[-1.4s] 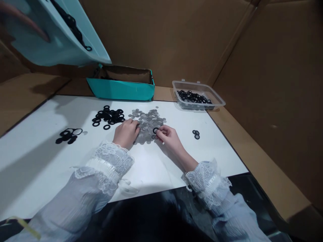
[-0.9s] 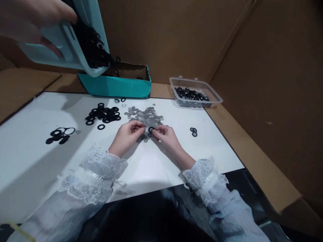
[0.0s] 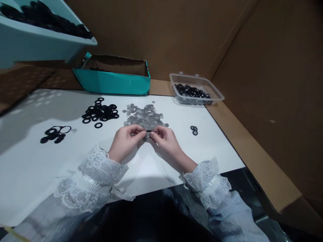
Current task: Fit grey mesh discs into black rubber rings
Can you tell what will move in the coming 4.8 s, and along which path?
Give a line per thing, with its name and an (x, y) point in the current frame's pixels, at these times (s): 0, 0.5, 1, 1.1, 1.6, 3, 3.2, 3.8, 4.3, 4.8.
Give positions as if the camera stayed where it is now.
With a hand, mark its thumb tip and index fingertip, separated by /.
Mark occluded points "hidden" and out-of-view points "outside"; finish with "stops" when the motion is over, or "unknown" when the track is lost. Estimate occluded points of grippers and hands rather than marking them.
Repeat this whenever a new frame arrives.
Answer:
black rubber ring: (148, 132) (144, 130) (147, 134) (147, 132) (147, 140) (147, 136) (147, 134) (147, 135) (147, 139) (146, 139)
left hand: (147, 132)/(146, 134) (143, 131)/(143, 136) (146, 132)/(142, 136) (146, 131)/(143, 137) (149, 142)/(143, 148) (147, 135)/(144, 139) (148, 135)/(145, 140) (147, 134)/(143, 139) (145, 139)/(143, 144) (147, 138)/(142, 143)
right hand: (149, 133)/(151, 136) (145, 133)/(148, 138) (146, 133)/(148, 138) (147, 132)/(149, 137) (147, 138)/(152, 146) (147, 135)/(149, 145) (148, 133)/(151, 144) (147, 134)/(150, 144) (147, 136)/(152, 144) (148, 137)/(149, 143)

